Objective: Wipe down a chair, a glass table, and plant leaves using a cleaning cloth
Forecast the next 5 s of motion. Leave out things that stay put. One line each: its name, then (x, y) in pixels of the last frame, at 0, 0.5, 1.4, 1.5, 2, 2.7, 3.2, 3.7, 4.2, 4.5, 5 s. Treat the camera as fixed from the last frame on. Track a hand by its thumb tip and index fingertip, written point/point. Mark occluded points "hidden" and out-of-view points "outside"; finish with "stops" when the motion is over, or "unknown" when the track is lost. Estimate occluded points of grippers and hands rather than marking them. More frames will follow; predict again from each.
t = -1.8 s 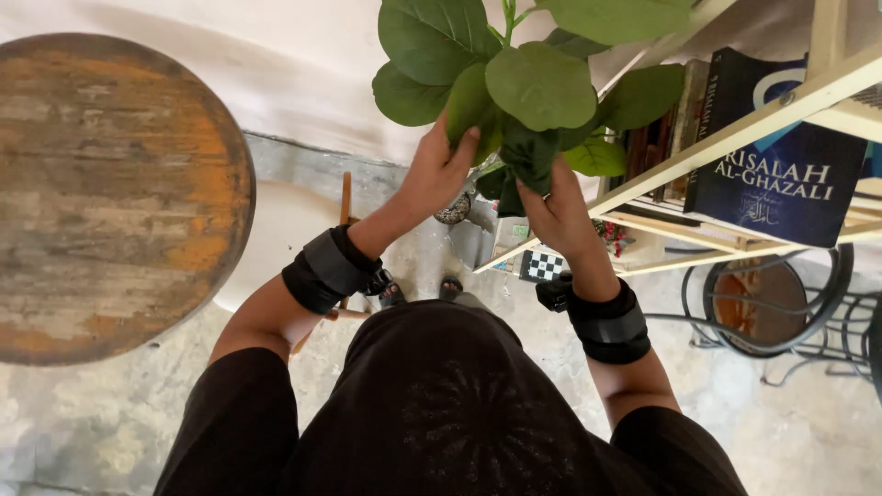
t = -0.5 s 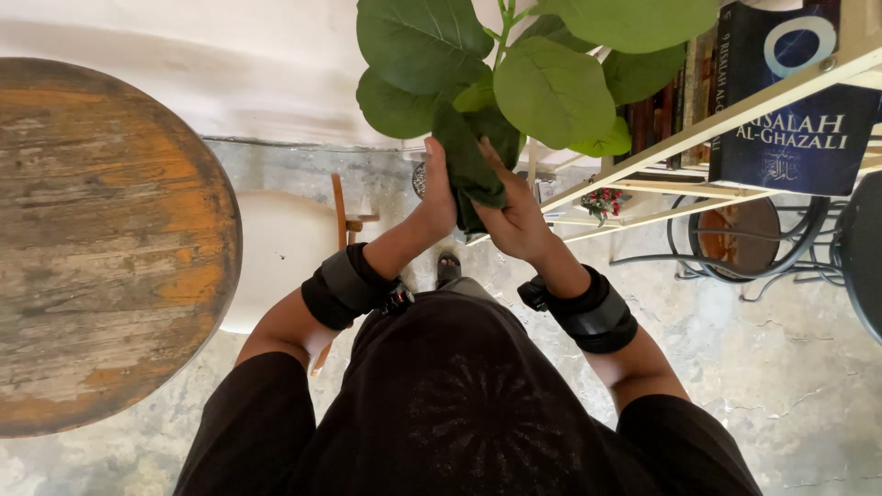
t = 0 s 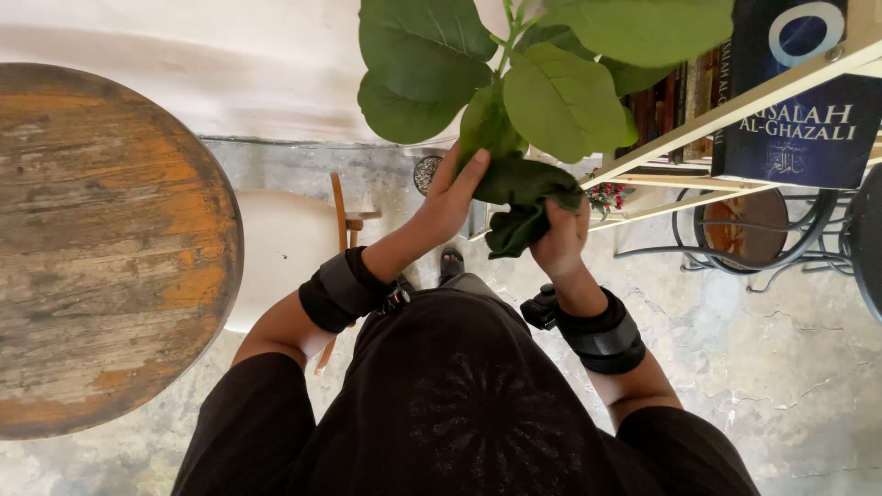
dark green cleaning cloth: (528, 196) (550, 155) (479, 145) (489, 165) (558, 167) (490, 180) (508, 169) (485, 149) (522, 174) (539, 150) (517, 152)
left hand: (481, 154)/(492, 129) (476, 152)/(485, 104) (479, 184)/(495, 141) (474, 188)/(496, 148) (469, 174)/(480, 114) (468, 172)/(475, 114) (462, 172)/(465, 116) (465, 172)/(482, 134) (466, 164)/(469, 114) (449, 129)/(462, 83) (439, 95)/(483, 72)
right hand: (548, 201)/(538, 176) (571, 155)/(568, 133) (490, 183)/(476, 150) (505, 197)/(484, 170) (593, 155)/(587, 127) (497, 197)/(510, 145) (532, 174)/(530, 138) (483, 193)/(475, 149) (556, 159)/(541, 143) (560, 142)/(550, 119) (547, 116)/(539, 90)

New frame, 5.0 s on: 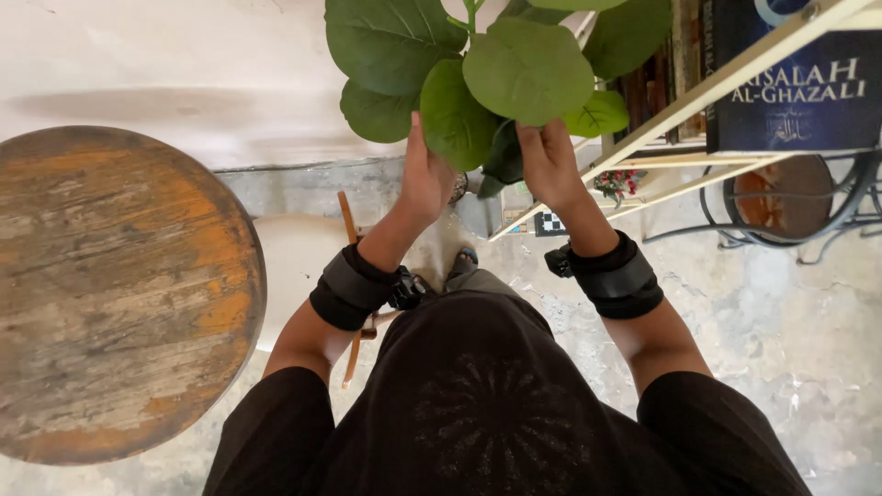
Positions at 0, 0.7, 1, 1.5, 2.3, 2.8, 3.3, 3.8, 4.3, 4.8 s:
dark green cleaning cloth: (503, 158) (502, 188) (524, 193) (469, 215) (453, 178) (417, 170) (427, 167) (424, 154) (457, 161) (434, 183)
left hand: (417, 114)/(459, 85) (453, 133)/(451, 103) (434, 157)/(443, 140) (360, 113)/(362, 98) (400, 165)/(407, 139) (393, 140)/(426, 131) (387, 134)/(432, 120) (375, 128)/(428, 109) (402, 129)/(432, 100) (411, 121)/(425, 99)
right hand: (528, 120)/(517, 96) (521, 170)/(509, 140) (537, 155)/(527, 136) (467, 213)/(459, 193) (451, 155)/(458, 115) (420, 176)/(413, 153) (440, 160)/(427, 139) (437, 166)/(423, 147) (469, 117)/(466, 91) (437, 182)/(428, 159)

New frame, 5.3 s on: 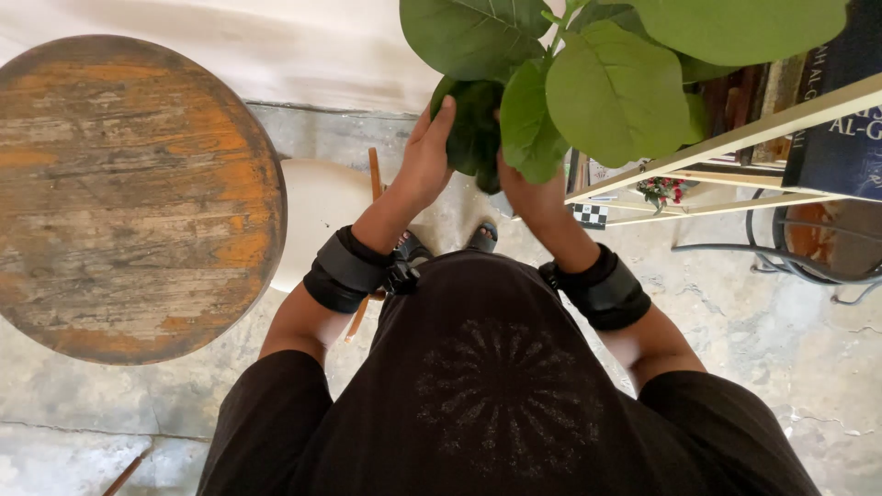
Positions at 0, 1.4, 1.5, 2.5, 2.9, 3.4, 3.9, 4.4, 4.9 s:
dark green cleaning cloth: (480, 138) (478, 185) (479, 190) (497, 127) (467, 127) (525, 87) (471, 145) (492, 124) (465, 182)
left hand: (445, 100)/(465, 82) (401, 13)/outside outside (455, 100)/(453, 76) (437, 82)/(468, 90) (452, 95)/(468, 84) (450, 110)/(479, 95) (469, 120)/(501, 99) (435, 94)/(468, 85)
right hand: (503, 144)/(505, 116) (491, 200)/(478, 181) (492, 203)/(480, 182) (517, 87)/(525, 56) (478, 134)/(472, 104) (542, 73)/(549, 31) (483, 129)/(460, 92) (522, 95)/(506, 57) (484, 170)/(469, 141)

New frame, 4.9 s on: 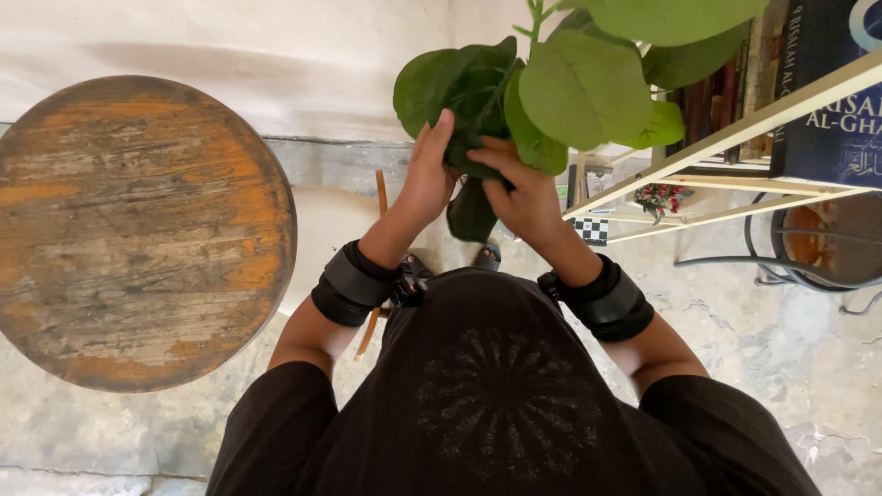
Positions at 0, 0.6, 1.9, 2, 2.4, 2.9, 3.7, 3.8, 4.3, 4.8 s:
dark green cleaning cloth: (471, 193) (475, 174) (467, 181) (470, 205) (546, 187) (514, 226) (574, 310) (593, 305) (647, 281) (630, 263)
left hand: (440, 114)/(470, 106) (454, 127)/(471, 112) (440, 116)/(455, 101) (443, 121)/(454, 112) (440, 136)/(423, 115) (534, 263)/(500, 183) (578, 342)/(583, 296) (607, 342)/(604, 293) (618, 184)/(607, 144) (516, 118)/(486, 101)
right hand: (489, 181)/(475, 154) (499, 164)/(485, 139) (490, 186)/(474, 163) (498, 188)/(479, 164) (555, 192)/(549, 171) (542, 243)/(527, 224) (560, 332)/(572, 278) (580, 325)/(588, 277) (658, 302)/(652, 260) (646, 280)/(635, 240)

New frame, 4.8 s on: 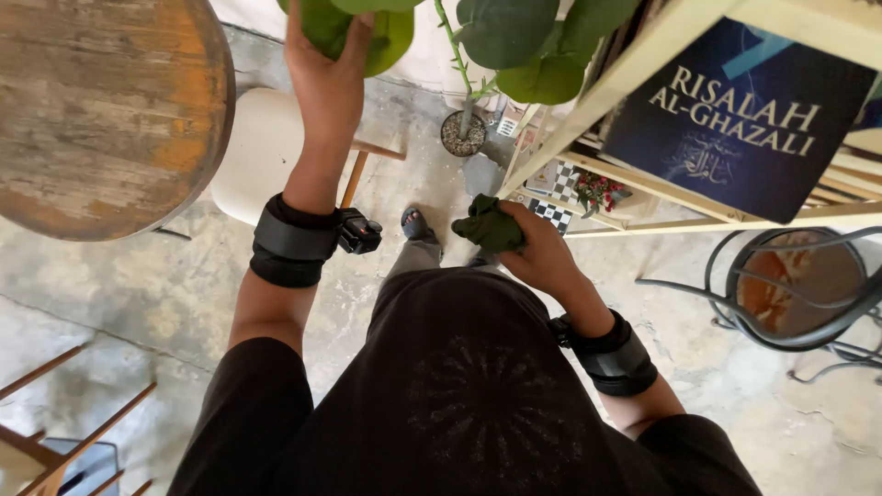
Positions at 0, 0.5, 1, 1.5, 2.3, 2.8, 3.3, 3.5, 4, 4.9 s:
dark green cleaning cloth: (488, 226) (461, 165) (462, 161) (449, 172) (357, 19) (367, 136) (389, 42) (416, 81) (448, 128) (354, 120)
left hand: (361, 18)/outside (293, 28)/outside (347, 10)/outside (367, 6)/outside (364, 90)/(382, 43) (333, 47)/(380, 36) (334, 49)/(382, 30) (342, 61)/(395, 48) (348, 24)/outside (325, 37)/(375, 20)
right hand: (499, 249)/(498, 204) (455, 183)/(468, 141) (452, 184)/(475, 140) (449, 190)/(460, 150) (384, 52)/outside (385, 163)/(364, 122) (408, 80)/(384, 26) (421, 118)/(418, 85) (452, 148)/(463, 113) (351, 139)/(341, 108)

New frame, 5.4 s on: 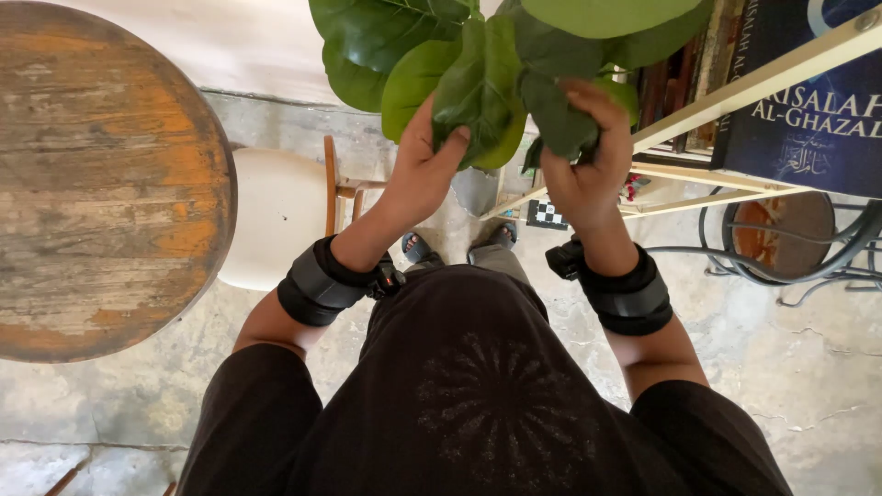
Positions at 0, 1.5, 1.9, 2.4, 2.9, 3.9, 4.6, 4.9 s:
dark green cleaning cloth: (558, 118) (488, 206) (572, 120) (503, 196) (472, 160) (553, 121) (532, 162) (522, 184)
left hand: (466, 129)/(472, 80) (463, 144)/(472, 87) (464, 143)/(469, 84) (455, 126)/(460, 80) (437, 135)/(467, 94) (498, 167)/(510, 152) (492, 125)/(489, 109) (492, 126)/(468, 105)
right hand: (550, 140)/(567, 104) (489, 223)/(493, 191) (565, 138)/(597, 108) (504, 211)/(513, 183) (460, 187)/(468, 138) (549, 104)/(568, 76) (528, 147)/(532, 124) (514, 176)/(516, 143)

